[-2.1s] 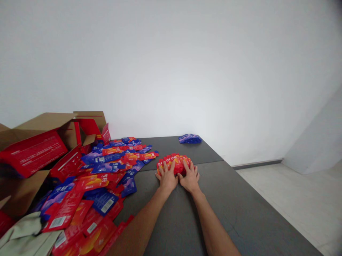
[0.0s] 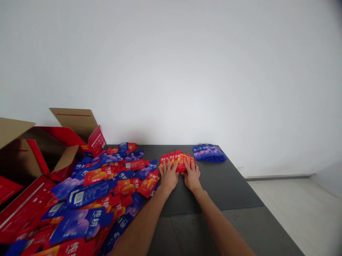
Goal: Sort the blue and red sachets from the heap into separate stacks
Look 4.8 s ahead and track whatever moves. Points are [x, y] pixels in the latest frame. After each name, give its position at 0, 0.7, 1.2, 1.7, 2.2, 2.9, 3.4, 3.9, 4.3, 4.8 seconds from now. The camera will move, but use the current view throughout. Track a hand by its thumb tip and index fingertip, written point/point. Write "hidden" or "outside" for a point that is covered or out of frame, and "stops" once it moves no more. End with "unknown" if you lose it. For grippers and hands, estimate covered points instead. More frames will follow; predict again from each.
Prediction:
stack of red sachets: [177, 160] [176, 150] [175, 150] [177, 152] stops
red sachet: [149, 183] [149, 183] [149, 183] [149, 183] [151, 181] [152, 213] [151, 227] [142, 225] [140, 227] [139, 238]
blue sachet: hidden hidden hidden hidden hidden hidden [152, 225] [155, 236] [153, 233] outside
left hand: [177, 174]/[177, 162] [176, 160]/[175, 150] [176, 162]/[175, 149] [176, 177]/[173, 161] [167, 204]/[162, 188] [163, 254]/[162, 226] outside/[160, 244] outside/[152, 236] [166, 250]/[158, 229] outside/[159, 253]
right hand: [185, 173]/[186, 161] [182, 161]/[183, 150] [182, 161]/[185, 149] [181, 175]/[185, 160] [179, 209]/[182, 188] outside/[175, 236] outside/[157, 249] outside outside/[171, 253] outside

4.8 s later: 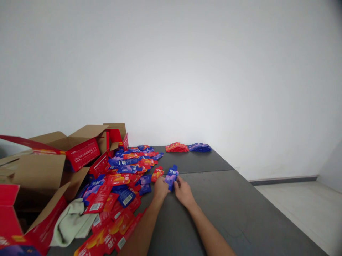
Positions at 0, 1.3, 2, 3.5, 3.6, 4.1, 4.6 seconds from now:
blue sachet: [172, 177] [179, 177] stops
blue sachet: [146, 179] [146, 179] [146, 179] [167, 176] [167, 175] [168, 176] [178, 176]
left hand: [165, 181]/[168, 181] [176, 195]/[177, 186] [153, 188]/[151, 178] [165, 186]/[171, 183] [165, 187]/[171, 183] [169, 183]/[165, 181] [176, 183]/[177, 180]
right hand: [177, 182]/[175, 177] [179, 187]/[176, 180] [170, 193]/[164, 183] [173, 178]/[170, 183] [170, 181]/[170, 182] [176, 180]/[175, 178] [187, 186]/[183, 180]

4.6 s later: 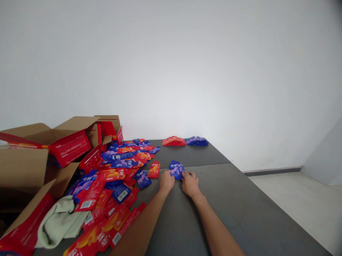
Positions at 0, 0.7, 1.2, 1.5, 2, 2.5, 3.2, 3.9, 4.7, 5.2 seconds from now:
blue sachet: [181, 169] [186, 168] [187, 171] [187, 171] [187, 171] [187, 171] [187, 171] [186, 169] [188, 168] [189, 170]
blue sachet: [175, 170] [179, 168] [179, 169] [179, 169] [179, 169] [179, 169] [179, 169] [179, 169] [183, 168] [183, 168]
blue sachet: [143, 179] [143, 179] [143, 179] [140, 175] [141, 175] [152, 174] [167, 173] [172, 170] [176, 168] [176, 168]
left hand: [174, 178]/[175, 174] [180, 177]/[182, 173] [159, 179]/[159, 172] [149, 181]/[146, 179] [142, 179]/[143, 174] unknown
right hand: [184, 180]/[180, 174] [186, 178]/[182, 173] [175, 181]/[171, 175] [167, 185]/[163, 179] [167, 185]/[163, 180] [166, 183]/[162, 180] [169, 175]/[170, 177] [185, 179]/[185, 169] [187, 178]/[185, 172] [174, 179]/[172, 172]

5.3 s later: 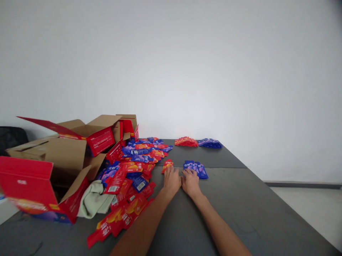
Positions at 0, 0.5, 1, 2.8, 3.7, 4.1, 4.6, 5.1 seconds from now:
blue sachet: [139, 183] hidden hidden [176, 175] [185, 167] [188, 166] hidden hidden
left hand: [180, 177]/[178, 170] [153, 184]/[151, 179] [148, 187]/[147, 185] [173, 175]/[171, 177] [188, 177]/[186, 169] [193, 176]/[190, 170] [173, 168]/[173, 170] [164, 162]/[166, 160]
right hand: [184, 177]/[182, 172] [158, 184]/[156, 180] [157, 188]/[154, 185] [190, 170]/[189, 165] [198, 177]/[195, 172] [203, 177]/[198, 171] [187, 174]/[182, 167] [182, 177]/[176, 170]

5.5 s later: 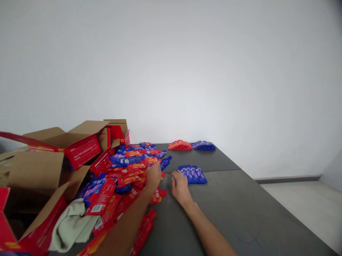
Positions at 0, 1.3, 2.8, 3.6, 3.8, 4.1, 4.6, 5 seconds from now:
blue sachet: [165, 164] [175, 175] [176, 174] [176, 174] [176, 174] [176, 174] [176, 174] hidden
blue sachet: [123, 189] [123, 189] [123, 189] [126, 186] [127, 185] [128, 184] [135, 185] [151, 186]
left hand: [158, 165]/[161, 164] [173, 175]/[172, 171] [173, 185]/[173, 176] [126, 192]/[128, 187] [124, 191]/[125, 185] [124, 187]/[125, 185] [120, 182]/[123, 188] [142, 191]/[142, 189]
right hand: [175, 180]/[171, 174] [191, 183]/[190, 173] [182, 183]/[180, 177] [142, 194]/[139, 189] [140, 195]/[137, 189] [140, 195]/[136, 189] [144, 188]/[146, 182] [160, 182]/[163, 183]

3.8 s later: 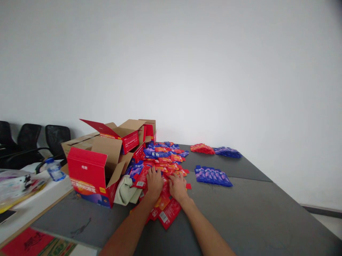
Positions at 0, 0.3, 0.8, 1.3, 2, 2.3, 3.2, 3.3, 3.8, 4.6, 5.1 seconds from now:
blue sachet: [160, 172] [162, 171] [168, 173] [181, 176] [195, 182] [200, 180] [223, 173] [224, 173] [224, 176] stops
left hand: [159, 176]/[159, 172] [160, 172]/[160, 171] [160, 167]/[161, 172] [175, 178]/[175, 177] [195, 186]/[196, 183] [201, 179]/[199, 184] [226, 183]/[225, 176] [225, 183]/[221, 173] [224, 182]/[223, 176] [189, 177]/[187, 172] [166, 177]/[166, 174]
right hand: [172, 181]/[168, 177] [172, 181]/[168, 176] [176, 176]/[176, 172] [190, 173]/[191, 175] [204, 174]/[206, 179] [207, 177]/[206, 176] [230, 184]/[226, 176] [231, 184]/[228, 176] [231, 186]/[226, 178] [196, 180]/[194, 173] [171, 181]/[168, 170]

